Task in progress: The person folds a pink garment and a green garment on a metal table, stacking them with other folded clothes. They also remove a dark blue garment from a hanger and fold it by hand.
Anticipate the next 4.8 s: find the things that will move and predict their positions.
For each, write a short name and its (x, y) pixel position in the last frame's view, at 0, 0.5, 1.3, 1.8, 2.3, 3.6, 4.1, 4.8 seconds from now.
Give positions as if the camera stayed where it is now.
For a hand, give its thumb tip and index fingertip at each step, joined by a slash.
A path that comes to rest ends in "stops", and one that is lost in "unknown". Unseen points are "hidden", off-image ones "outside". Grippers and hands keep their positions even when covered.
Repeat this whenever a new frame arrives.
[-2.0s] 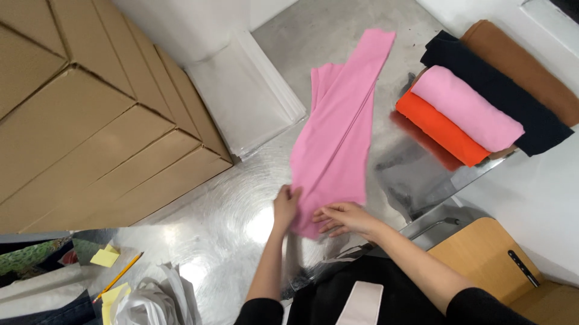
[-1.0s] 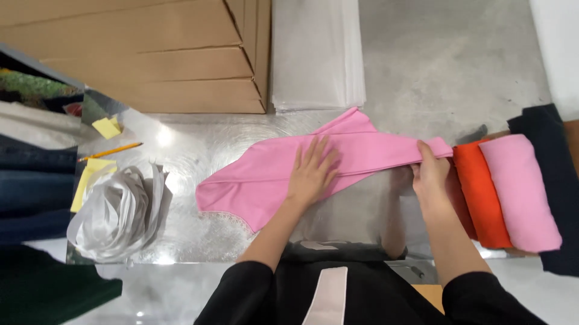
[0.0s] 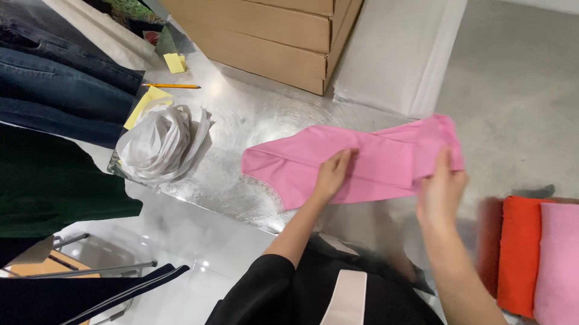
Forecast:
pink lace-trimmed top: (353, 165) (343, 167) (338, 170) (346, 172) (358, 168) (364, 172) (360, 174) (358, 171)
left hand: (348, 150)/(358, 149) (307, 189)/(288, 170) (273, 164)/(275, 163) (282, 160)/(284, 158) (294, 146)/(289, 146) (301, 158)/(304, 160) (324, 190)/(318, 179) (304, 191)/(292, 168)
right hand: (445, 146)/(441, 142) (377, 175)/(385, 163) (365, 166)/(375, 160) (389, 175)/(394, 173) (389, 173)/(388, 168) (388, 199)/(403, 194) (406, 189)/(423, 172) (405, 175)/(418, 165)

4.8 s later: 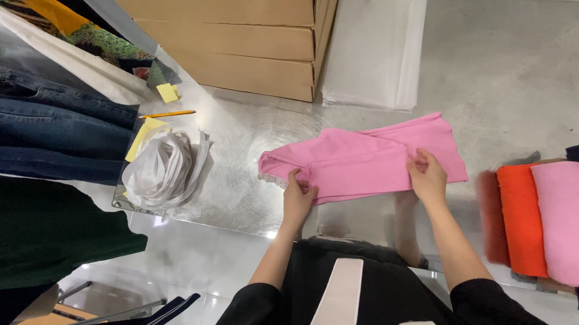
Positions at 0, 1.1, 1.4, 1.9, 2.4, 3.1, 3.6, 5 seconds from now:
pink lace-trimmed top: (364, 162) (367, 163) (370, 165) (371, 165) (368, 157) (363, 160) (364, 178) (390, 179)
left hand: (316, 189)/(300, 170) (286, 185)/(281, 172) (270, 165)/(267, 156) (282, 162)/(274, 162) (280, 169)/(274, 167) (274, 184)/(272, 182) (281, 205)/(278, 198) (329, 221)/(321, 215)
right hand: (408, 160)/(418, 149) (382, 160)/(397, 139) (314, 184)/(315, 162) (325, 131)/(332, 131) (326, 127)/(324, 121) (330, 188)/(338, 167) (347, 225)/(344, 206) (378, 245)/(382, 245)

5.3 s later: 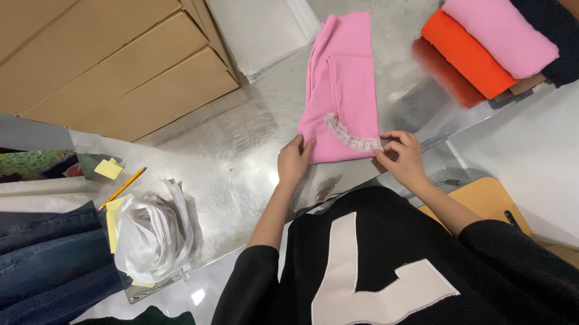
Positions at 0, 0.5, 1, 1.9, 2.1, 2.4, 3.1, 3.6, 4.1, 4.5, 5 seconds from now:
pink lace-trimmed top: (342, 95) (342, 94) (341, 93) (343, 97) (345, 95) (345, 95) (338, 101) (333, 99) (333, 101) (328, 105) (328, 103)
left hand: (315, 142)/(307, 149) (316, 137)/(307, 136) (316, 163)/(318, 147) (330, 147)/(324, 144) (329, 143)/(321, 139) (334, 145)/(330, 138) (328, 136)/(319, 138) (337, 150)/(324, 131) (323, 125)/(315, 128) (310, 121)/(305, 124) (323, 122)/(315, 121)
right hand: (374, 153)/(385, 154) (379, 155)/(389, 157) (359, 166)/(358, 151) (365, 141)/(362, 131) (346, 158)/(343, 141) (345, 151)/(344, 138) (343, 144)/(343, 130) (332, 146)/(331, 131) (331, 144)/(331, 124) (329, 146)/(328, 124) (329, 121)/(330, 108)

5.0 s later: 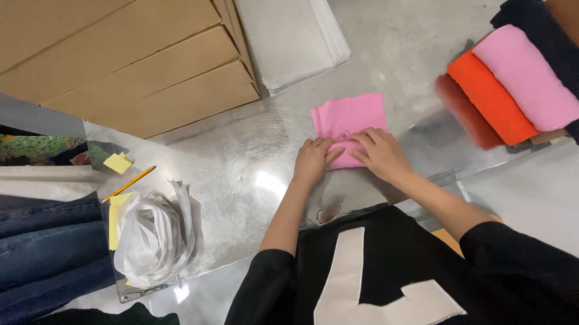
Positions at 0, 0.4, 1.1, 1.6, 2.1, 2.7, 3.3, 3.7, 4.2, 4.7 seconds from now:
pink lace-trimmed top: (349, 132) (347, 130) (341, 122) (335, 121) (333, 140) (379, 148) outside outside outside outside
left hand: (342, 151)/(333, 147) (335, 128)/(330, 136) (346, 156)/(325, 130) (333, 129)/(310, 113) (318, 136)/(319, 139) (377, 135)/(363, 135) outside/(525, 25) outside outside (355, 78)/(343, 83)
right hand: (349, 151)/(351, 137) (346, 163)/(347, 133) (345, 152)/(345, 120) (334, 148)/(338, 123) (328, 128)/(334, 121) (383, 126)/(372, 123) outside outside outside (521, 13)/outside

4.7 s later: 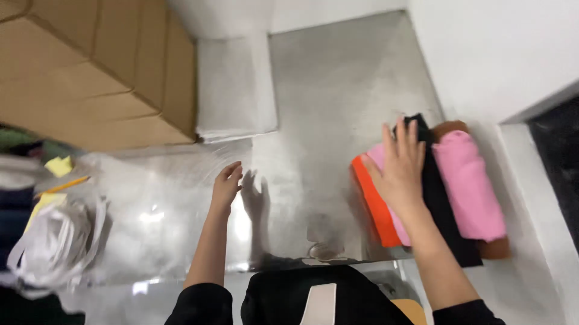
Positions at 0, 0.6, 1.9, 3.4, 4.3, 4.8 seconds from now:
left hand: (241, 166)/(240, 164) outside outside outside outside outside
right hand: (364, 158)/(386, 126) (100, 298)/(95, 262) outside outside outside outside

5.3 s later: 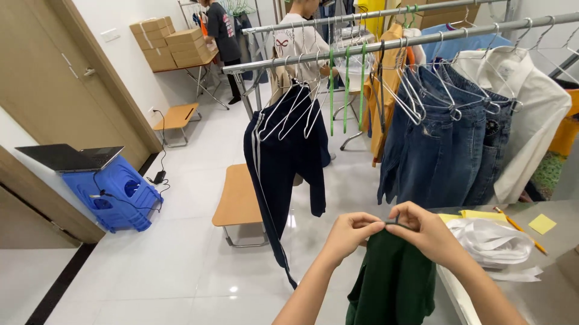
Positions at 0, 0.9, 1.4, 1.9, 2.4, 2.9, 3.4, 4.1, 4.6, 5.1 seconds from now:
dark green top: (394, 278) outside outside outside outside outside outside outside outside outside
left hand: (383, 226)/(382, 223) (384, 295)/(381, 292) outside outside outside outside outside outside outside outside
right hand: (391, 230)/(392, 219) (395, 294)/(389, 291) (392, 321)/(391, 320) outside outside outside outside outside outside outside

